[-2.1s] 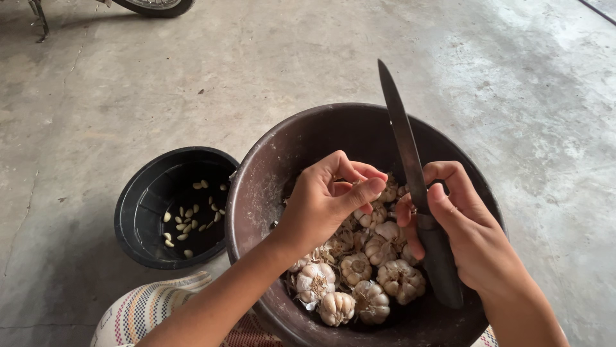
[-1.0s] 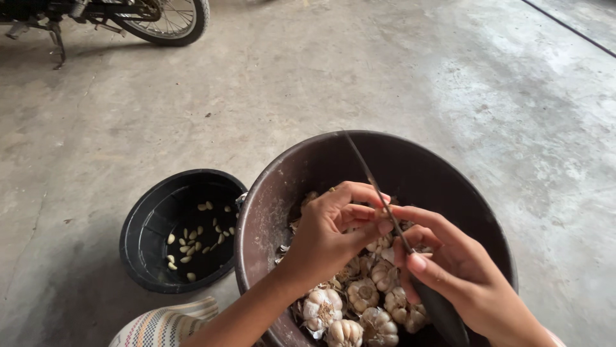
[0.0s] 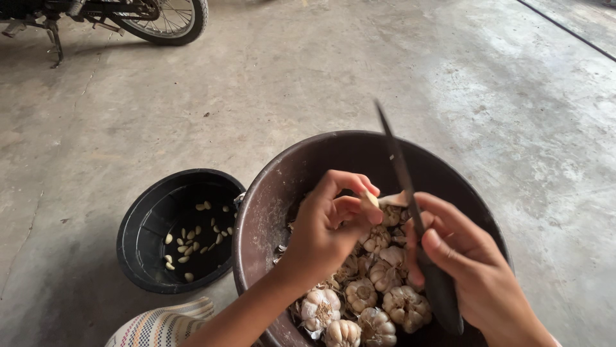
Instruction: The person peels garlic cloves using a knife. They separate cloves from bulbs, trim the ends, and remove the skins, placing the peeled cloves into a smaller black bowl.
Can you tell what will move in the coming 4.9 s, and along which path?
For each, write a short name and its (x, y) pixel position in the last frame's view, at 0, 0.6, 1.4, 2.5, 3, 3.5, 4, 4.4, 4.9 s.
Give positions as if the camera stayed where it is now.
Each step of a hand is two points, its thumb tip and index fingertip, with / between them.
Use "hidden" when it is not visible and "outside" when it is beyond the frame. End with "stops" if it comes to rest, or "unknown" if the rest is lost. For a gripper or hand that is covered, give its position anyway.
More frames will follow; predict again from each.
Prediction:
black-handled kitchen knife: (418, 224) (399, 239) (399, 229) (398, 231) (425, 213) (397, 241) (395, 241) (395, 238) (415, 219)
single garlic clove: (371, 200) (382, 209) (378, 208) (372, 207) (364, 197) (372, 212) stops
left hand: (382, 214)/(371, 197) (380, 220)/(382, 202) (378, 212)/(380, 198) (386, 217)/(371, 211) (371, 207)/(368, 190) (379, 221)/(368, 212) (381, 225)/(363, 214) (382, 226)/(369, 214) (385, 225)/(375, 209)
right hand: (429, 232)/(405, 201) (407, 253)/(390, 209) (411, 240)/(387, 207) (405, 243)/(384, 207) (429, 217)/(413, 183) (405, 249)/(384, 211) (403, 253)/(393, 209) (402, 254)/(384, 213) (426, 232)/(404, 189)

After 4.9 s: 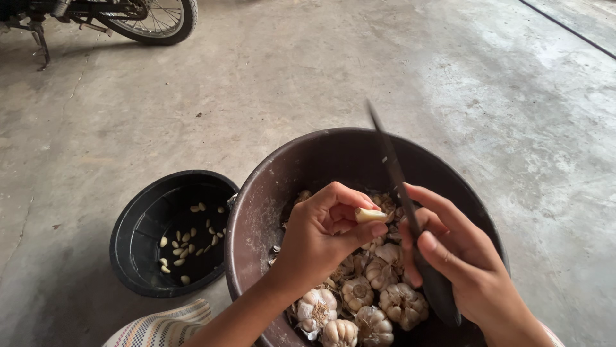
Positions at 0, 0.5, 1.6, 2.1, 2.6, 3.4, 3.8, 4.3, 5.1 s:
black-handled kitchen knife: (412, 220) (396, 239) (396, 239) (404, 226) (422, 211) (395, 240) (396, 236) (421, 215) (396, 238)
single garlic clove: (371, 215) (367, 211) (369, 207) (373, 205) (371, 210) (377, 217) (377, 218) (363, 205) (373, 217)
left hand: (382, 227)/(372, 210) (375, 224)/(362, 197) (375, 219)/(358, 203) (376, 218)/(364, 201) (375, 219)/(363, 211) (384, 226)/(375, 217) (385, 226)/(376, 220) (372, 215)/(366, 199) (375, 219)/(369, 222)
right hand: (423, 233)/(400, 190) (406, 253)/(385, 214) (406, 256)/(386, 216) (421, 235)/(391, 212) (432, 220)/(408, 191) (407, 253)/(384, 215) (409, 251)/(387, 214) (426, 223)/(406, 196) (400, 255)/(383, 217)

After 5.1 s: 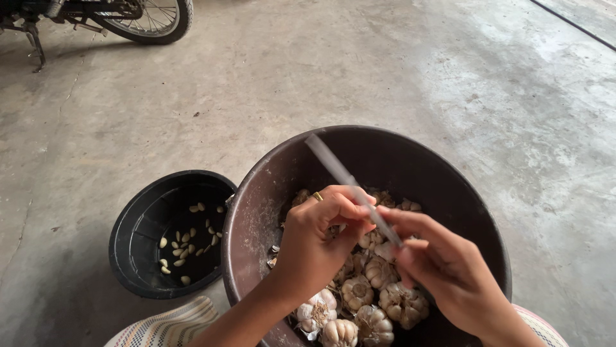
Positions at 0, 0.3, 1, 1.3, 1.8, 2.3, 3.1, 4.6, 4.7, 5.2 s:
black-handled kitchen knife: (393, 237) (396, 230) (403, 228) (405, 220) (420, 205) (383, 250) (401, 225) (391, 235) (393, 230) (390, 237)
single garlic clove: (370, 216) (371, 210) (375, 217) (387, 228) (360, 210) (368, 212) (369, 209) (372, 211) (373, 215) (368, 216)
left hand: (372, 218)/(365, 221) (381, 228)/(369, 210) (377, 227)/(371, 217) (385, 240)/(379, 206) (372, 222)/(369, 207) (377, 223)/(367, 209) (381, 227)/(366, 206) (376, 226)/(363, 224) stops
right hand: (397, 254)/(380, 216) (412, 245)/(384, 215) (420, 244)/(389, 214) (423, 241)/(394, 210) (433, 226)/(410, 194) (393, 266)/(379, 218) (413, 240)/(389, 207) (402, 255)/(383, 214) (404, 250)/(384, 212) (399, 256)/(380, 215)

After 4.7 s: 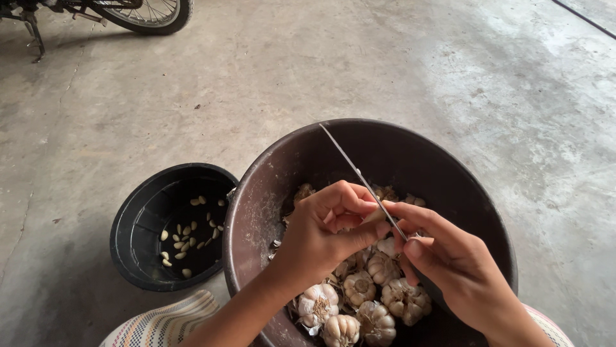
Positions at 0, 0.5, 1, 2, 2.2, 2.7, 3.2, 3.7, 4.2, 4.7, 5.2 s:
black-handled kitchen knife: (396, 227) (393, 233) (408, 215) (395, 224) (401, 220) (400, 237) (397, 235) (406, 230) (402, 230) (410, 224) (403, 229)
left hand: (382, 225)/(368, 221) (382, 224)/(366, 218) (382, 223)/(375, 212) (381, 222)/(369, 220) (382, 222)/(368, 219) (381, 223)/(360, 221) (383, 223)/(359, 225) (382, 222)/(357, 218) (382, 223)/(353, 220) (379, 219)/(359, 213) (377, 226)/(359, 204)
right hand: (407, 247)/(387, 208) (402, 252)/(383, 211) (420, 232)/(399, 195) (409, 250)/(389, 207) (422, 234)/(386, 206) (414, 255)/(393, 200) (411, 254)/(390, 209) (424, 245)/(392, 210) (420, 246)/(388, 212) (429, 235)/(391, 206) (429, 252)/(389, 215)

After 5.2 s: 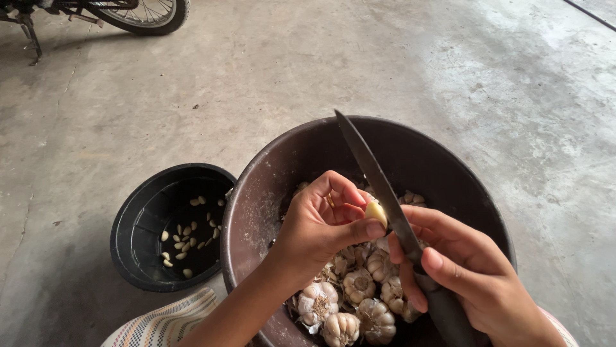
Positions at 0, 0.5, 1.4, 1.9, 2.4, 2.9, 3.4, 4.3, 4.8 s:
left hand: (375, 225)/(357, 203) (374, 223)/(355, 206) (378, 222)/(373, 206) (380, 223)/(375, 208) (376, 214)/(375, 202) (376, 215)/(369, 202) (379, 222)/(374, 206) (382, 223)/(376, 207) (386, 224)/(382, 208)
right hand: (428, 250)/(388, 214) (427, 245)/(387, 219) (422, 245)/(389, 210) (418, 246)/(390, 207) (427, 240)/(393, 206) (415, 247)/(386, 207) stops

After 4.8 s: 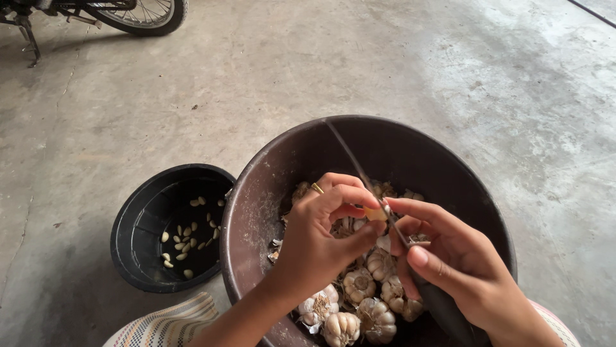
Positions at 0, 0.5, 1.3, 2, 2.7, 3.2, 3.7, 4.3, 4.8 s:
black-handled kitchen knife: (399, 232) (414, 218) (407, 240) (435, 249) (429, 245) (429, 253) (423, 243) (426, 244) (435, 245)
single garlic clove: (375, 212) (374, 203) (361, 201) (353, 209) (332, 192) hidden hidden hidden hidden
garlic bulb: (301, 191) (301, 191) (301, 191) (301, 191) (301, 191) (301, 191) (301, 191) (330, 211) (377, 243)
left hand: (385, 224)/(380, 208) (371, 214)/(369, 197) (360, 200)/(363, 194) (356, 202)/(348, 204) (336, 178)/(325, 192) (189, 188)/(179, 194) (234, 155)/(227, 156) (312, 213)/(314, 200) (366, 226)/(384, 224)
right hand: (413, 249)/(388, 206) (427, 226)/(396, 195) (404, 229)/(386, 196) (429, 233)/(419, 229) (426, 222)/(414, 222) (425, 231)/(412, 230) (423, 223)/(411, 222) (417, 234)/(412, 222) (438, 221)/(418, 211)

